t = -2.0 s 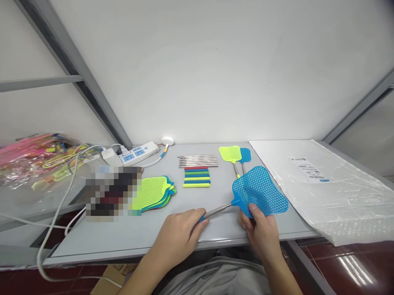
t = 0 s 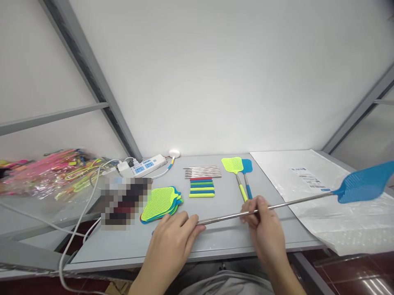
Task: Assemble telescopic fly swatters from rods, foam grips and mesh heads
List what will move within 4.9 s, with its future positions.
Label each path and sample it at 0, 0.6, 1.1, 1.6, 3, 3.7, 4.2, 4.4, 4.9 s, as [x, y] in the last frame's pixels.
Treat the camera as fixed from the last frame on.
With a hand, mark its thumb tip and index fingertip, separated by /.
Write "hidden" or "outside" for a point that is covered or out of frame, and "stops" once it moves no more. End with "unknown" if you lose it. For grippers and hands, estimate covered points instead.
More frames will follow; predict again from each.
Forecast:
blue telescopic fly swatter: [277, 206] [252, 232] [234, 220] [248, 205] [232, 202] [212, 201] [235, 177] [230, 171] [235, 170]
left hand: [200, 225]/[195, 228] [155, 235]/[151, 236] [172, 268]/[180, 262] [131, 191]/[160, 195] [77, 239]/[97, 234] [154, 216]/[170, 214] [215, 209]/[224, 200] [225, 207]/[233, 206] [238, 194]/[239, 185]

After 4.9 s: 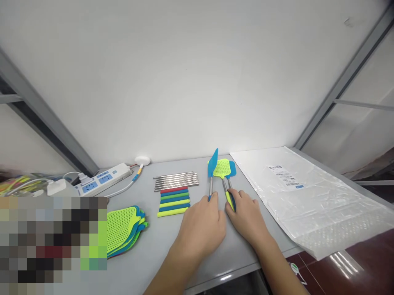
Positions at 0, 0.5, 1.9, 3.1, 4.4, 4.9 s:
blue telescopic fly swatter: [211, 180] [223, 180] [229, 190] [200, 208] stops
telescopic metal rod: [174, 175] [174, 175] [174, 175] [174, 176] [155, 205] [144, 225]
lime green foam grip: [173, 212] [173, 212] [173, 212] [175, 217] [169, 246] [158, 258]
left hand: [215, 208]/[217, 195] [239, 200]/[234, 200] [233, 206]/[233, 198] [172, 249]/[175, 221] [168, 248]/[172, 252] [159, 259]/[168, 261]
right hand: [230, 201]/[227, 191] [241, 199]/[237, 192] [247, 196]/[237, 190] [172, 179]/[173, 179] [140, 216]/[135, 225] [135, 195]/[126, 216]

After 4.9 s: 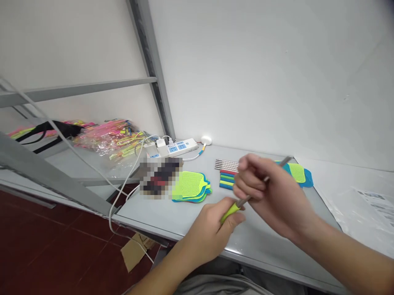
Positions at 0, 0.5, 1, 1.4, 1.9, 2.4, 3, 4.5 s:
telescopic metal rod: [263, 181] hidden [214, 196] [206, 169] [132, 162] [180, 163] [267, 213] [270, 211]
lime green foam grip: [228, 214] [234, 205] [190, 225] [202, 218] [138, 192] [169, 191] [233, 218] [236, 214]
lime green mesh head: [189, 185] [189, 185] [189, 185] [189, 185] [184, 189] [192, 194] [311, 209] [326, 219]
left hand: [242, 214]/[242, 220] [169, 144]/[214, 149] [146, 189]/[175, 200] [198, 190]/[203, 186] [142, 180]/[148, 176] [180, 183]/[184, 176] [247, 222]/[253, 220] [253, 218]/[251, 223]

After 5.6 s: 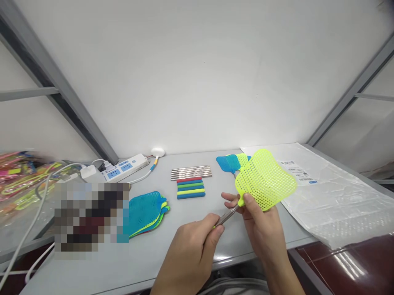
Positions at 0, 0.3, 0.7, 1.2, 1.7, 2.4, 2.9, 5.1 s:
telescopic metal rod: [227, 216] [226, 214] [231, 224] [276, 233] [231, 233] [173, 245] [240, 241] [204, 235]
lime green foam grip: [203, 235] [200, 234] [209, 240] [193, 246] [127, 254] hidden hidden [22, 290]
lime green mesh head: [265, 180] [266, 187] [272, 198] outside [356, 227] outside hidden outside
left hand: [219, 226]/[221, 237] [217, 227]/[221, 227] [229, 230]/[230, 235] [218, 248]/[210, 259] [264, 262]/[266, 254] [53, 239]/[94, 249] [61, 256]/[123, 253] [81, 242]/[130, 233]
right hand: [244, 194]/[234, 198] [241, 203]/[237, 202] [237, 217]/[235, 217] [340, 214]/[341, 209] [309, 220]/[295, 220] [355, 213]/[341, 214] outside/[370, 220] [353, 206]/[324, 209]

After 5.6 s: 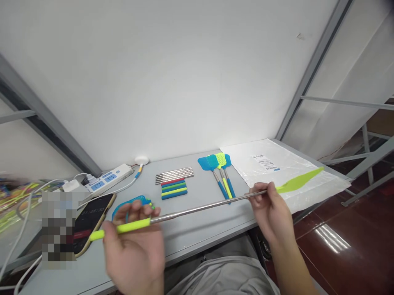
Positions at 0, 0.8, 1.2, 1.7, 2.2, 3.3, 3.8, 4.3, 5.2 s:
telescopic metal rod: [209, 206] [232, 209] [225, 209] [227, 207] [243, 196] [217, 174] [219, 175] stops
lime green foam grip: [121, 229] [181, 223] [193, 225] [199, 222] [225, 220] [229, 196] [229, 195] [226, 195] [226, 195]
lime green mesh head: [300, 180] [301, 187] [270, 187] [269, 182] [269, 159] [211, 160] stops
left hand: [107, 220]/[128, 211] [194, 210]/[189, 214] [206, 221]/[204, 221] [209, 218]/[209, 222] [225, 215]/[229, 222] [186, 201]/[189, 201] [188, 201]/[191, 201] [184, 202]/[186, 202] [180, 210]/[180, 203]
right hand: [271, 181]/[256, 185] [261, 193]/[243, 194] [240, 204]/[220, 191] [257, 190]/[261, 210] [235, 200]/[228, 197] [216, 176]/[219, 176] [217, 177]/[219, 178] [236, 182]/[234, 182] [170, 173]/[171, 175]

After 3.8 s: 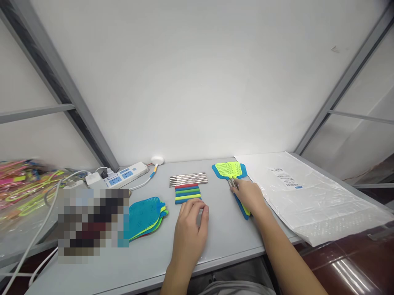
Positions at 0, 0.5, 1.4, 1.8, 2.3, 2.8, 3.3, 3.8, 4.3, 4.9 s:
telescopic metal rod: [188, 175] [188, 175] [188, 177] [192, 166] [197, 180] [208, 215] [249, 186] [252, 188] [220, 200] [213, 192]
blue foam grip: [185, 202] [185, 202] [190, 205] [195, 211] [200, 213] [192, 215] [217, 219] [219, 225] [209, 219] [207, 214]
left hand: [206, 209]/[208, 210] [202, 209]/[203, 210] [196, 217]/[196, 209] [196, 219]/[196, 214] [197, 218]/[201, 213] [187, 211]/[185, 204] [218, 216]/[224, 218] [222, 222]/[227, 224] [211, 217]/[218, 218] [204, 230]/[207, 221]
right hand: [233, 186]/[235, 187] [257, 195]/[253, 195] [184, 176]/[185, 178] [190, 168]/[189, 167] [195, 184]/[197, 189] [201, 217]/[208, 224] [252, 170]/[256, 192] [255, 171]/[257, 196] [206, 189]/[202, 197] [206, 176]/[204, 193]

